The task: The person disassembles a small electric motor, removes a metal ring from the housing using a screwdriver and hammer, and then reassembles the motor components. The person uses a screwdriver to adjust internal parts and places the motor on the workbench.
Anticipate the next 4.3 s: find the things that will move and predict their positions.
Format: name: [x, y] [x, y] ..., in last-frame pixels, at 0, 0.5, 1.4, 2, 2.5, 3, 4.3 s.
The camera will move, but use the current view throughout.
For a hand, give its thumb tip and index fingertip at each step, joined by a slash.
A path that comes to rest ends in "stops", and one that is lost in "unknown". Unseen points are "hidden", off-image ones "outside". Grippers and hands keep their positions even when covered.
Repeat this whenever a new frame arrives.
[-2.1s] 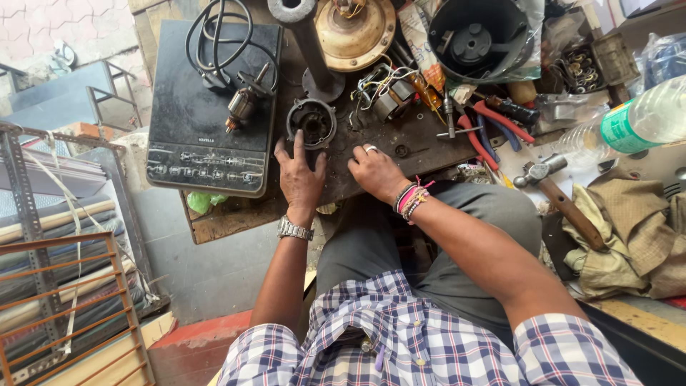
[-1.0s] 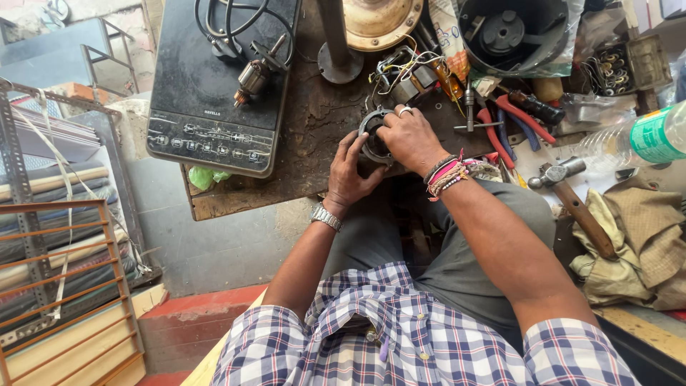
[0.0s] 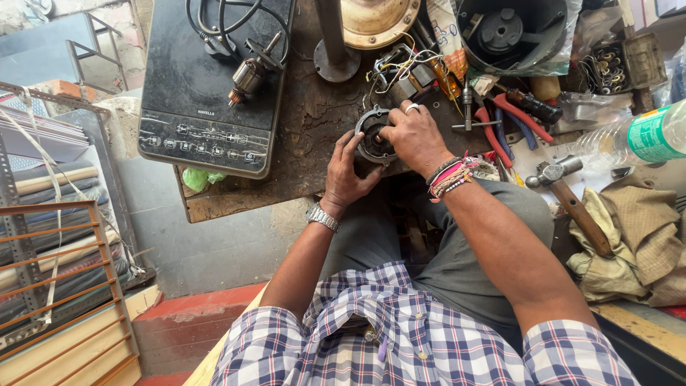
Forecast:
left hand: [381, 168]/[360, 131] [381, 168]/[360, 131] [382, 169]/[361, 131] [392, 167]/[379, 137] stops
right hand: [390, 136]/[385, 137] [390, 138]/[384, 138] [389, 130]/[400, 116] [395, 130]/[401, 113] [394, 130]/[400, 114] [430, 119]/[441, 105] [462, 125]/[473, 108]

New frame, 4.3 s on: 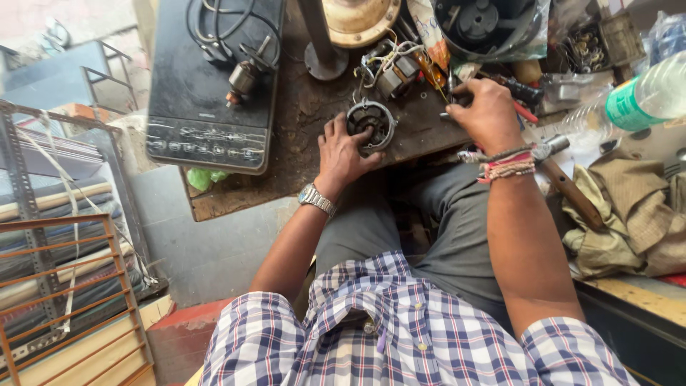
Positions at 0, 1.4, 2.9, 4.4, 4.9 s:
round metal motor housing: [371, 125] [417, 126] [412, 127] stops
small dark metal ring: [370, 129] [414, 127] stops
left hand: [380, 158]/[370, 131] [417, 162]/[407, 124] [412, 161]/[399, 120] [408, 161]/[399, 122] [402, 153]/[393, 126]
right hand: [449, 112]/[458, 95] [434, 130]/[432, 116] [427, 124]/[428, 115] [420, 131]/[417, 121] [488, 84]/[486, 78]

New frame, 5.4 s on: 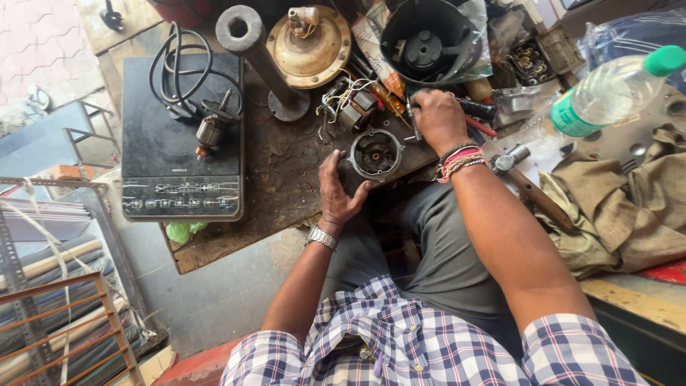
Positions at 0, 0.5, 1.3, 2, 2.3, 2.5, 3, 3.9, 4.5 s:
red screwdriver with green cap: hidden hidden [378, 91] [378, 93] [376, 94] [377, 98] [407, 111] [330, 146] [348, 152]
black-handled screwdriver: [477, 108] [477, 108] [477, 108] [477, 108] [477, 108] [477, 108] [477, 108] [477, 108] [454, 117]
left hand: [369, 181]/[335, 149] [372, 184]/[341, 151] [375, 186]/[347, 152] [376, 186]/[348, 152] [376, 185]/[347, 152] [376, 186]/[348, 151] [380, 187]/[350, 149] [337, 150]/[321, 135] [360, 152]/[352, 140]
right hand: [410, 107]/[412, 100] [377, 115]/[390, 105] [392, 97]/[392, 99] [393, 94]/[396, 95] [391, 100]/[392, 100] [387, 107]/[392, 105] [422, 135]/[438, 130] [472, 113]/[479, 94] [458, 118]/[479, 86]

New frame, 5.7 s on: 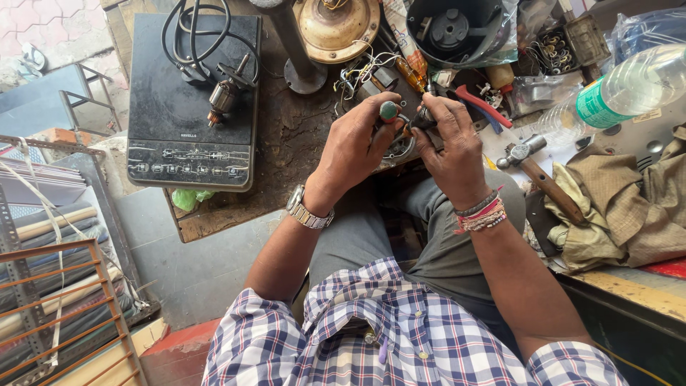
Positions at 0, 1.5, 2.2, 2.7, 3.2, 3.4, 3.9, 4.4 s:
red screwdriver with green cap: [390, 114] [399, 98] [395, 92] [392, 92] [399, 95] [395, 100] [391, 90] [394, 91]
black-handled screwdriver: [424, 115] [407, 129] [399, 121] stops
ball-peen hammer with wooden handle: [543, 180] [543, 180] [537, 173] [537, 150] [472, 96] [448, 108] [469, 113] [490, 117]
left hand: [398, 124]/[395, 97] [377, 87]/[412, 108] [377, 81]/[404, 113] [374, 81]/[402, 114] [380, 84]/[406, 118] [379, 83]/[405, 119] [375, 79]/[401, 111] [378, 79]/[404, 111]
right hand: [415, 130]/[426, 95] [396, 145]/[400, 113] [531, 181]/[551, 164] [538, 167]/[551, 145] [475, 144]/[490, 81] [459, 149]/[469, 93] [476, 159]/[492, 108] [490, 165]/[511, 118]

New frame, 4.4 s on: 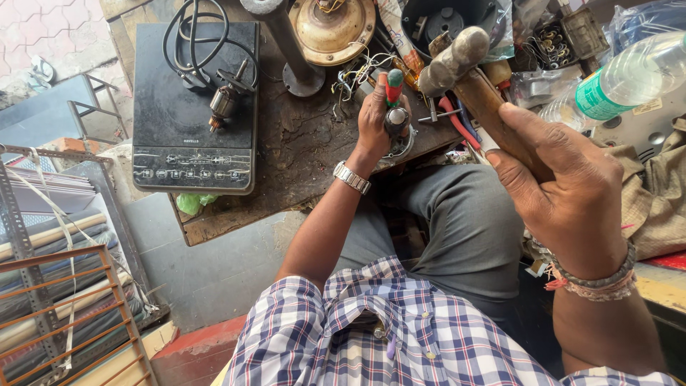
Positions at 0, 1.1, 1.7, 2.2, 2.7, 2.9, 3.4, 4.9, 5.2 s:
round metal motor housing: [400, 143] [400, 143] [400, 143] [400, 143] [400, 143] [400, 143] [400, 143] [385, 136] [391, 131]
red screwdriver with green cap: [393, 89] hidden [397, 90] [349, 89] [301, 124] [336, 137] [401, 183] [470, 116] [473, 125]
black-handled screwdriver: [397, 119] [399, 119] [399, 119] [364, 118] [317, 149] [341, 158] [400, 195] [456, 98] [456, 98]
ball-peen hammer with wooden handle: [488, 107] [459, 122] [461, 135] [498, 128] [524, 146] [537, 160] stops
left hand: [378, 78]/[404, 109] [381, 79]/[406, 99] [379, 79]/[405, 102] [346, 84]/[369, 95] [283, 119]/[305, 124] [316, 124]/[328, 149] [401, 167]/[389, 182] [405, 167]/[369, 115] [405, 166]/[376, 113]
right hand: [490, 157]/[508, 109] [469, 173]/[481, 128] [469, 175]/[482, 132] [499, 169]/[520, 131] [531, 170]/[527, 152] [546, 188]/[540, 168] [397, 209]/[404, 185] [463, 110]/[474, 100] [467, 127]/[481, 105]

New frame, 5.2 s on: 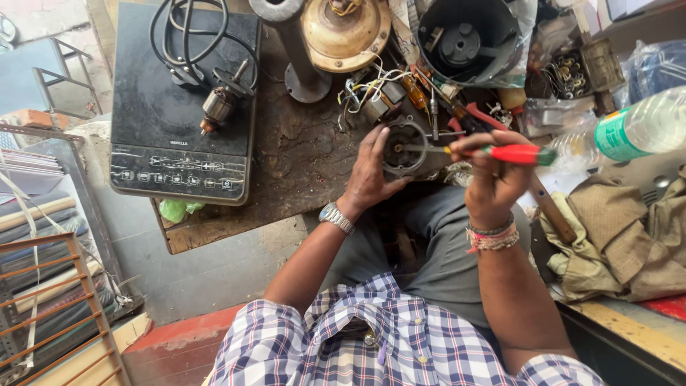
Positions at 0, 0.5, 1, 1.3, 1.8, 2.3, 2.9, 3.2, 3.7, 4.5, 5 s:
red screwdriver with green cap: [488, 152] [464, 139] [453, 127] [442, 132] [436, 169] [437, 176] [478, 157] [459, 152] [442, 153] [432, 134] [424, 118]
ball-peen hammer with wooden handle: [544, 202] [544, 202] [544, 202] [544, 202] [544, 202] [544, 202] [544, 202] [544, 202] [544, 202] [533, 186] [549, 169]
left hand: [409, 180]/[386, 126] [412, 173]/[385, 122] [413, 171]/[396, 145] [414, 172]/[401, 143] [414, 172]/[400, 147] [415, 172]/[399, 146] [414, 171]/[394, 135] [414, 172]/[393, 135] [417, 163]/[399, 129] [411, 141]/[413, 133] [409, 139]/[409, 130]
right hand: [482, 154]/[497, 133] [441, 142]/[457, 121] [432, 131]/[448, 110] [422, 135]/[435, 113] [422, 163]/[417, 153] [424, 169]/[417, 157] [445, 147]/[448, 140] [434, 149]/[432, 143] [425, 152]/[419, 143] [525, 201]/[544, 186] [536, 191]/[561, 145]

